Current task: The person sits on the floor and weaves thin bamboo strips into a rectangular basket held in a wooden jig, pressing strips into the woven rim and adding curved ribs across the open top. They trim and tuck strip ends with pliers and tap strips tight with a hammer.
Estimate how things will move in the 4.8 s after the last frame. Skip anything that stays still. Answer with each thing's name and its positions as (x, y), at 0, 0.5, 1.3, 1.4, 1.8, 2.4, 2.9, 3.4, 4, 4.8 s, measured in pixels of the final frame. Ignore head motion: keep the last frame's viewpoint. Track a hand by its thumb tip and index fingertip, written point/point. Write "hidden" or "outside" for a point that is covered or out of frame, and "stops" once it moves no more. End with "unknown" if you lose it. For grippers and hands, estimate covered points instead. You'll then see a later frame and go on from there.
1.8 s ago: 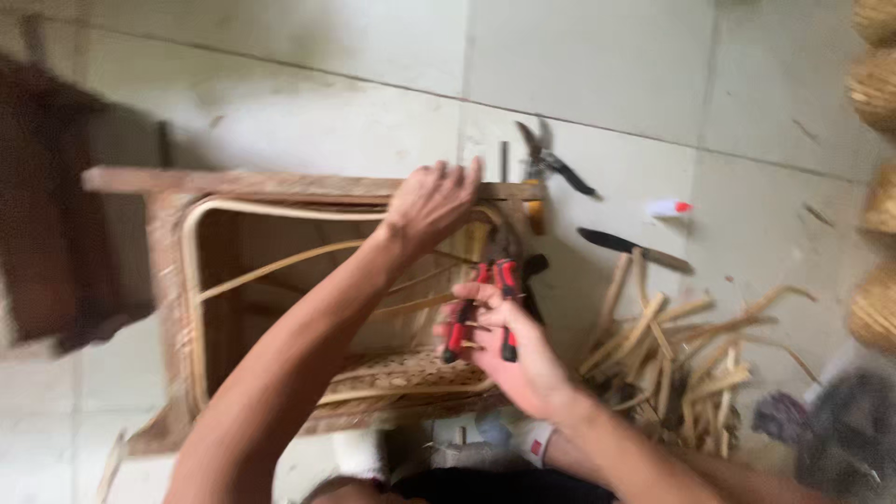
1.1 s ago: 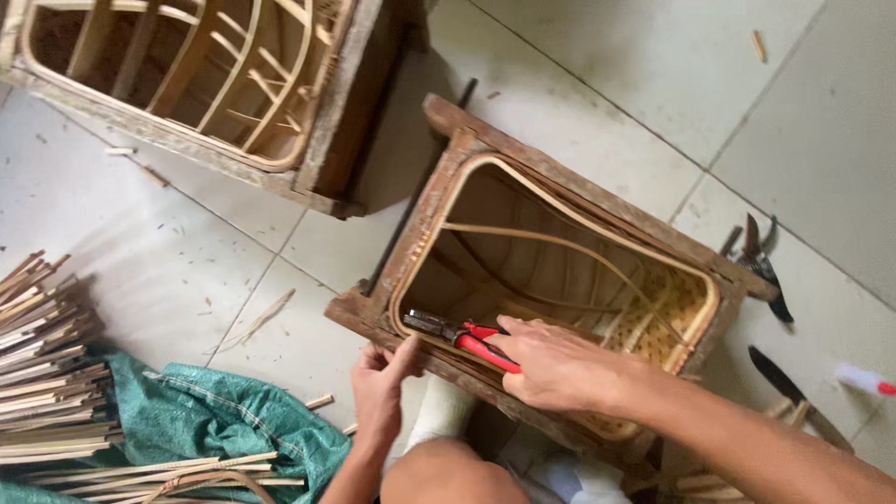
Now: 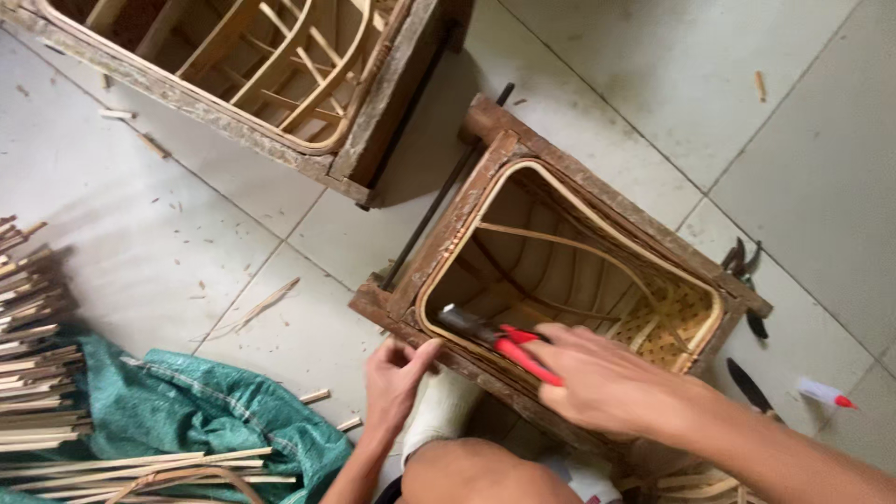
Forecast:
red-handled pliers: (496, 340) (609, 351) (514, 274) (515, 272) (505, 272) (567, 323) (837, 432) (709, 490) (700, 433) (673, 411)
wooden jig with woven basket: (563, 283) (569, 292) (569, 298) (571, 297) (569, 296) (564, 296) (539, 292) (504, 295) (500, 295) (493, 290)
left hand: (432, 345)/(416, 367) (458, 266)/(439, 215) (423, 295)/(449, 246) (423, 295)/(449, 246) (422, 296)/(447, 247) (455, 255)/(425, 230) (410, 280)/(390, 243) (496, 411)/(536, 366) (488, 409)/(533, 380) (503, 420)/(550, 384)
right hand: (551, 388)/(541, 360) (614, 403)/(600, 364) (555, 316)/(547, 301) (554, 312)/(548, 301) (545, 314)/(542, 297) (577, 368)/(567, 359) (798, 470)/(783, 457) outside (676, 453)/(691, 458) (643, 439)/(670, 428)

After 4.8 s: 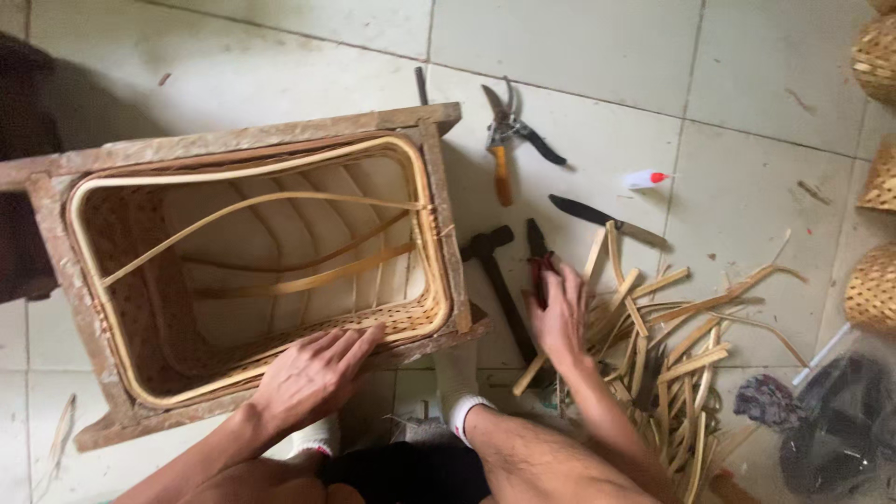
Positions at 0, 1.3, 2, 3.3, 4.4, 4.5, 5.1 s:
black-bladed knife: (609, 221) (465, 356) (452, 336) (613, 286) stops
wooden jig with woven basket: (255, 269) (271, 253) (265, 253) (258, 253) (276, 256) stops
left hand: (354, 376)/(373, 318) (395, 346)/(391, 308) (385, 351)/(391, 306) (389, 339)/(387, 311) (446, 204)/(437, 211) (445, 205)/(438, 211) (380, 127)/(356, 86)
right hand: (531, 301)/(545, 277) (456, 370)/(458, 330) (456, 355)/(462, 324) (535, 298)/(546, 280) (549, 319)/(553, 301) (547, 316)/(551, 293) (557, 273)/(575, 246)

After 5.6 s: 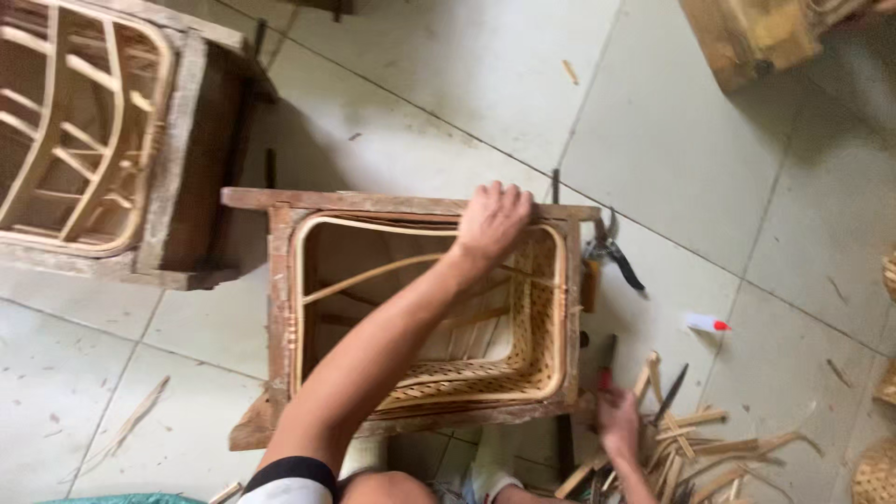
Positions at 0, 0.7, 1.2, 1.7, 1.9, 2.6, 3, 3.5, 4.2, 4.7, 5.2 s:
red-handled pliers: (606, 378) (542, 325) (534, 310) (544, 319) (585, 382) (552, 422) (566, 451) outside (565, 496) stops
wooden jig with woven basket: (424, 311) (396, 323) (396, 330) (393, 329) (393, 323) (399, 307) (399, 307) (377, 287) (380, 296) (410, 324) (423, 303)
thin bamboo rib strip: hidden hidden hidden hidden hidden hidden hidden hidden outside (765, 387) (457, 286)
left hand: (512, 214)/(513, 199) (516, 233)/(516, 207) (516, 232)/(516, 211) (510, 236)/(515, 219) (485, 228)/(532, 194) (542, 309)/(535, 309) (499, 332)/(493, 316) (360, 402)/(397, 369) (369, 429)/(384, 390) (436, 434)/(441, 379) (303, 362)/(263, 331)
right hand: (597, 384)/(608, 376) (539, 353)/(503, 326) (524, 329)/(510, 324) (539, 347)/(513, 336) (586, 408)/(551, 382) (527, 438)/(499, 418) (542, 475)/(521, 461) outside (713, 497)/outside (737, 378)/(754, 361) (366, 287)/(340, 259)

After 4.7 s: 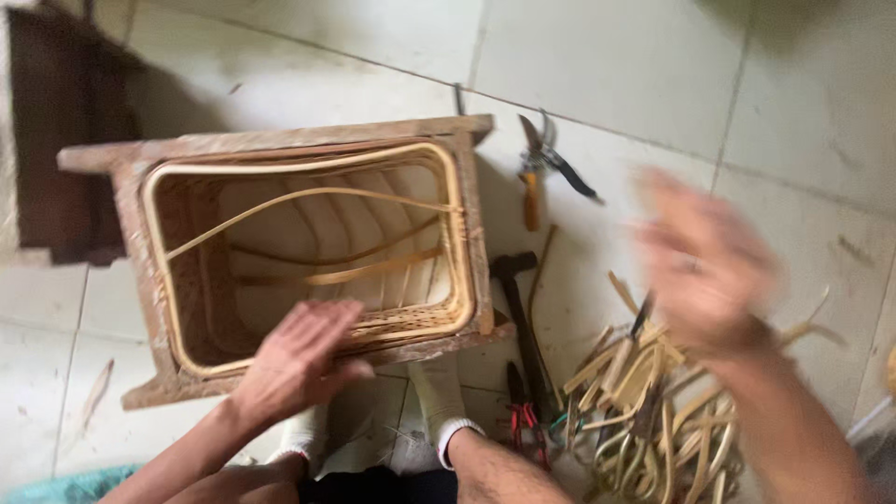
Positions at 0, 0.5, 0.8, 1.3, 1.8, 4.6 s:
wooden jig with woven basket: (301, 255) (337, 238) (337, 237) (339, 235) (314, 222) (277, 257)
thin bamboo rib strip: (672, 245) (292, 191) (284, 207) (308, 214) (313, 206) (294, 217)
left hand: (353, 364)/(344, 307) (211, 313)/(160, 288) (214, 312)/(161, 291) (206, 300)/(167, 284) (193, 290)/(170, 250) (155, 329)/(131, 324)
right hand: (644, 243)/(654, 216) (171, 203)/(132, 176) (172, 239)/(140, 225) (196, 247)/(173, 244) (212, 259)/(199, 254) (825, 383)/(839, 371)

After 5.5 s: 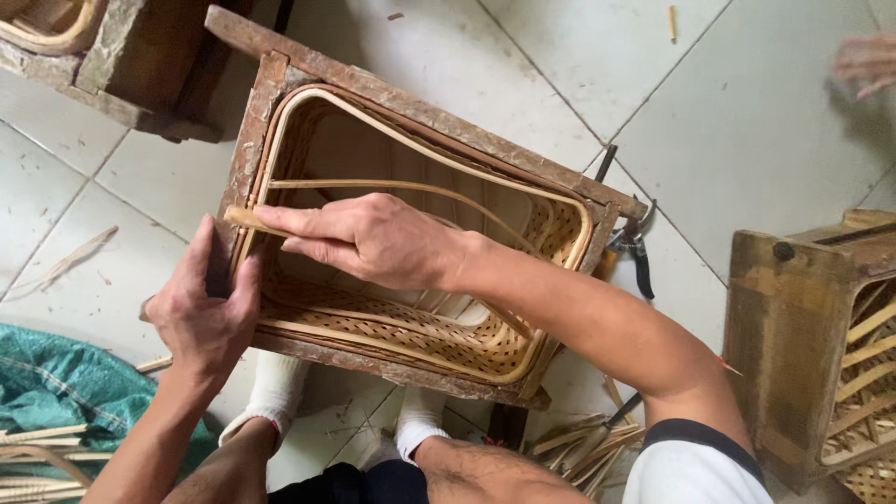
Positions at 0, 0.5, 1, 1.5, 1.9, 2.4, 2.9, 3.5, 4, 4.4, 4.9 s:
wooden jig with woven basket: (406, 235) (417, 239) (413, 235) (418, 241) (414, 252) (390, 263) (361, 244) (386, 263) (362, 243) stops
thin bamboo rib strip: (392, 249) (385, 259) (415, 247) (393, 255) (382, 241) (398, 257) stops
short bent bamboo strip: hidden hidden hidden hidden hidden hidden hidden hidden (626, 433) (527, 318) (523, 311)
left hand: (251, 261)/(205, 219) (254, 255)/(214, 215) (252, 250)/(256, 220) (247, 259)/(254, 227) (291, 246)/(238, 183) (498, 212)/(465, 149) (427, 150)/(446, 124) (441, 175)/(441, 124) (351, 366)/(393, 336) (364, 380)/(401, 350) (372, 382)/(400, 350)
right hand: (296, 261)/(253, 218) (298, 265)/(248, 235) (306, 253)/(274, 231) (307, 254)/(287, 228) (382, 247)/(386, 218) (573, 330)/(597, 312) (527, 359)/(557, 336) (583, 399)/(604, 390) (683, 384)/(716, 358) (563, 254)/(589, 228) (555, 250)/(577, 224)

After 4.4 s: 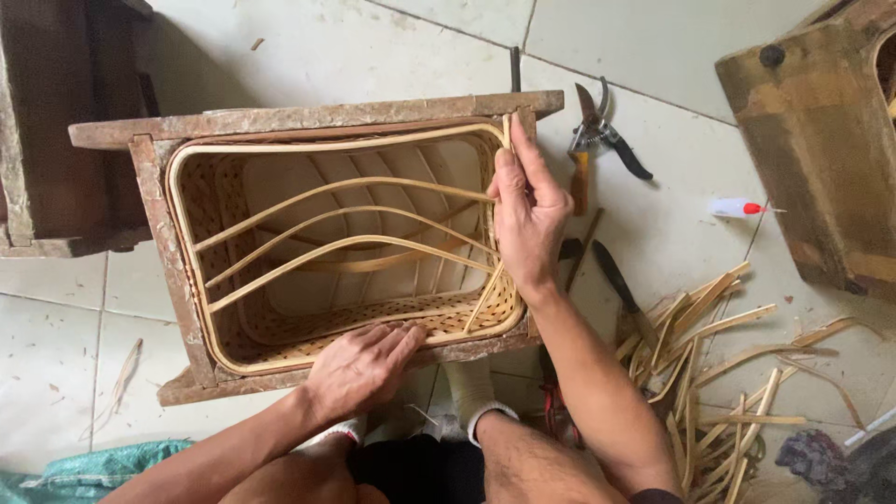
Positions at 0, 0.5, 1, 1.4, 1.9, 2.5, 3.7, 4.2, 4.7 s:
black-bladed knife: (624, 298) (624, 298) (624, 298) (630, 289) (551, 381) (520, 375) (534, 363) (511, 360) hidden
short bent bamboo strip: (501, 238) (500, 235) (576, 304) (549, 331) (493, 343) (485, 331) (482, 334) (487, 332) (546, 325)
left hand: (396, 364)/(417, 324) (404, 364)/(416, 324) (423, 363)/(416, 330) (422, 354)/(412, 329) (428, 344)/(403, 337) (435, 339)/(404, 333) (416, 356)/(430, 310) (424, 357)/(428, 319) (407, 359)/(418, 317)
right hand: (505, 158)/(518, 118) (501, 159)/(509, 122) (595, 293)/(604, 270) (616, 294)/(628, 275) (562, 401)/(546, 355) (553, 385)/(532, 338) (584, 366)/(535, 335) (595, 390)/(537, 327) (727, 275)/(723, 250)

